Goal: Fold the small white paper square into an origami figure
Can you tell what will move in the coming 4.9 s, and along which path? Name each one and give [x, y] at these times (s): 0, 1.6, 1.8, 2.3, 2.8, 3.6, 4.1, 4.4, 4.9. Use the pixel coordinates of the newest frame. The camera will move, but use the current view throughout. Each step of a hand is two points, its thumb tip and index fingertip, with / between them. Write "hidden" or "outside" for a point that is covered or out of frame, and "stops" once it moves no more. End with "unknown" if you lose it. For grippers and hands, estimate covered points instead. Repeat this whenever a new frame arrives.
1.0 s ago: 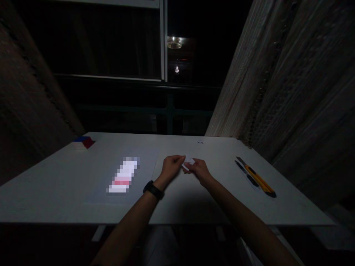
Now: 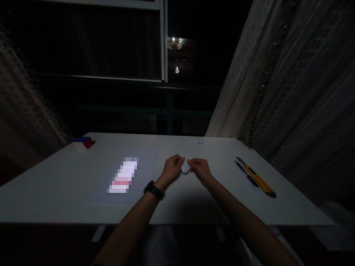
small folded white paper: [186, 167] [183, 158] [184, 158] [186, 159] [183, 155] [185, 162] [184, 163] [184, 162] [185, 161]
left hand: [185, 159]/[183, 164] [186, 164]/[182, 155] [185, 161]/[185, 155] [185, 161]/[186, 158] [182, 158]/[178, 151] [185, 161]/[184, 161] [185, 160]/[185, 161] [184, 158]/[184, 160] [185, 159]/[185, 158]
right hand: [188, 161]/[188, 165] [190, 159]/[190, 157] [190, 160]/[189, 158] [190, 162]/[190, 157] [190, 164]/[187, 157] [189, 166]/[188, 161] [188, 171]/[187, 166] [188, 170]/[186, 165] [189, 166]/[187, 163]

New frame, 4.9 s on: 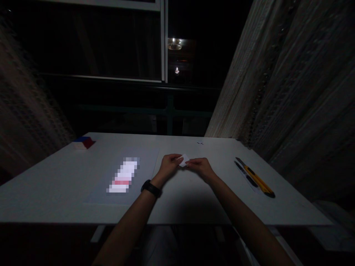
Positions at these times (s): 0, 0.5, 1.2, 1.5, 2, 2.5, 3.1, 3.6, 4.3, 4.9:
small folded white paper: [184, 160] [184, 157] [184, 155] [184, 155] [185, 156] [184, 156] [185, 158] [184, 159] [183, 168] [183, 168]
left hand: [184, 159]/[184, 158] [187, 162]/[184, 152] [185, 159]/[185, 160] [185, 160]/[184, 160] [186, 161]/[183, 160] [184, 160]/[182, 160] [186, 163]/[184, 164] [187, 163]/[180, 157] [190, 171]/[187, 165] [190, 171]/[188, 164]
right hand: [188, 165]/[186, 163] [189, 163]/[190, 161] [188, 162]/[189, 159] [188, 161]/[189, 159] [189, 161]/[191, 157] [189, 161]/[189, 158] [190, 160]/[191, 156] [190, 161]/[191, 158] [187, 166]/[187, 161] [187, 166]/[188, 161]

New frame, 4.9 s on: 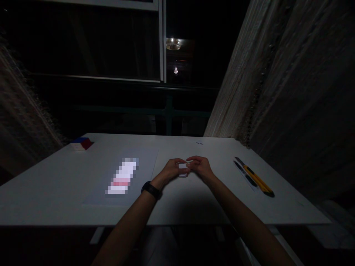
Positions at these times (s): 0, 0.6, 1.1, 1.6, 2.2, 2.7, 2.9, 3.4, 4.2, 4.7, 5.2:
small folded white paper: [183, 168] [183, 169] [183, 168] [186, 161] stops
left hand: [190, 171]/[188, 164] [189, 174]/[189, 165] [190, 174]/[189, 166] [189, 167]/[186, 161] [184, 162]/[181, 158] [185, 162]/[182, 160] [185, 163]/[182, 160] [183, 162]/[182, 159] [185, 164]/[182, 158] stops

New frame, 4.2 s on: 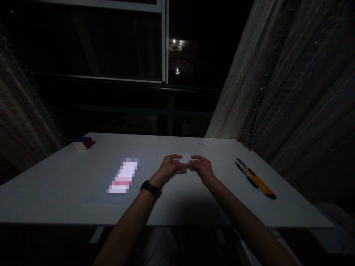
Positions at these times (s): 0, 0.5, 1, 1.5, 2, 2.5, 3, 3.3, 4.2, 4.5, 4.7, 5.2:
small folded white paper: [186, 159] [186, 159] [185, 160] [185, 160] [184, 161] [186, 162] [186, 163] [184, 165] [184, 168] [183, 166] [183, 165] [182, 168]
left hand: [185, 164]/[182, 158] [186, 163]/[183, 158] [186, 166]/[183, 159] [187, 166]/[185, 161] [188, 167]/[185, 161] [187, 164]/[186, 164] [188, 167]/[185, 162] [188, 173]/[185, 163] [188, 178]/[185, 165] [189, 175]/[185, 163] [187, 174]/[185, 163] [188, 177]/[188, 166]
right hand: [190, 162]/[192, 158] [189, 162]/[191, 159] [189, 163]/[190, 159] [188, 163]/[191, 159] [188, 163]/[190, 160] [188, 164]/[190, 160] [187, 164]/[189, 160] [185, 168]/[186, 162] [185, 172]/[185, 165] [185, 169]/[186, 162] stops

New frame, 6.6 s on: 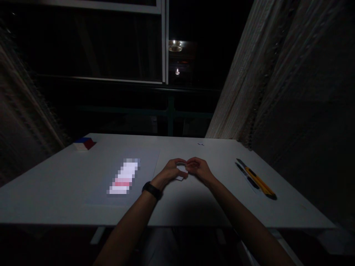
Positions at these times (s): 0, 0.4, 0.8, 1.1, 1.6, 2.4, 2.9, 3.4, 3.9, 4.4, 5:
small folded white paper: [182, 170] [182, 169] [184, 167] [183, 167] [184, 167] [184, 166] [184, 167] [184, 165] [184, 166] [190, 161] [186, 159]
left hand: [188, 177]/[187, 163] [189, 176]/[188, 163] [188, 173]/[187, 162] [189, 174]/[188, 163] [190, 176]/[189, 166] [190, 174]/[188, 162] [191, 175]/[188, 162] [190, 174]/[187, 164] [190, 176]/[187, 163] [190, 167]/[190, 164] [187, 162]/[184, 166]
right hand: [187, 170]/[188, 164] [187, 168]/[188, 164] [189, 163]/[190, 161] [187, 165]/[189, 162] [187, 165]/[189, 163] [190, 160]/[189, 160] [186, 165]/[187, 161] [188, 163]/[189, 160] [188, 163]/[189, 161] [195, 157]/[197, 157] [190, 160]/[193, 156]

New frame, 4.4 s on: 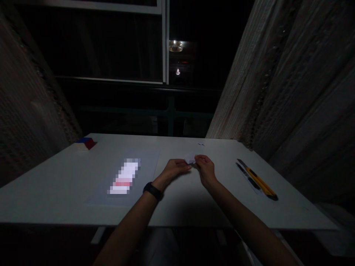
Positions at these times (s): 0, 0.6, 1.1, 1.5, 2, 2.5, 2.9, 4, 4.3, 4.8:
small folded white paper: [191, 162] [187, 160] [188, 160] [184, 157] [187, 159] [184, 158] [187, 162] stops
left hand: [191, 168]/[190, 164] [187, 162]/[184, 166] [188, 163]/[185, 166] [183, 158]/[183, 160] [187, 162]/[187, 163] [182, 159]/[181, 159] [185, 164]/[184, 159] [190, 164]/[187, 161] [188, 163]/[186, 160] [187, 162]/[187, 160]
right hand: [196, 157]/[198, 158] [190, 161]/[194, 157] [188, 165]/[192, 159] [188, 164]/[190, 156] [191, 161]/[193, 157] [187, 167]/[190, 157] [188, 171]/[187, 167] [190, 161]/[189, 163] stops

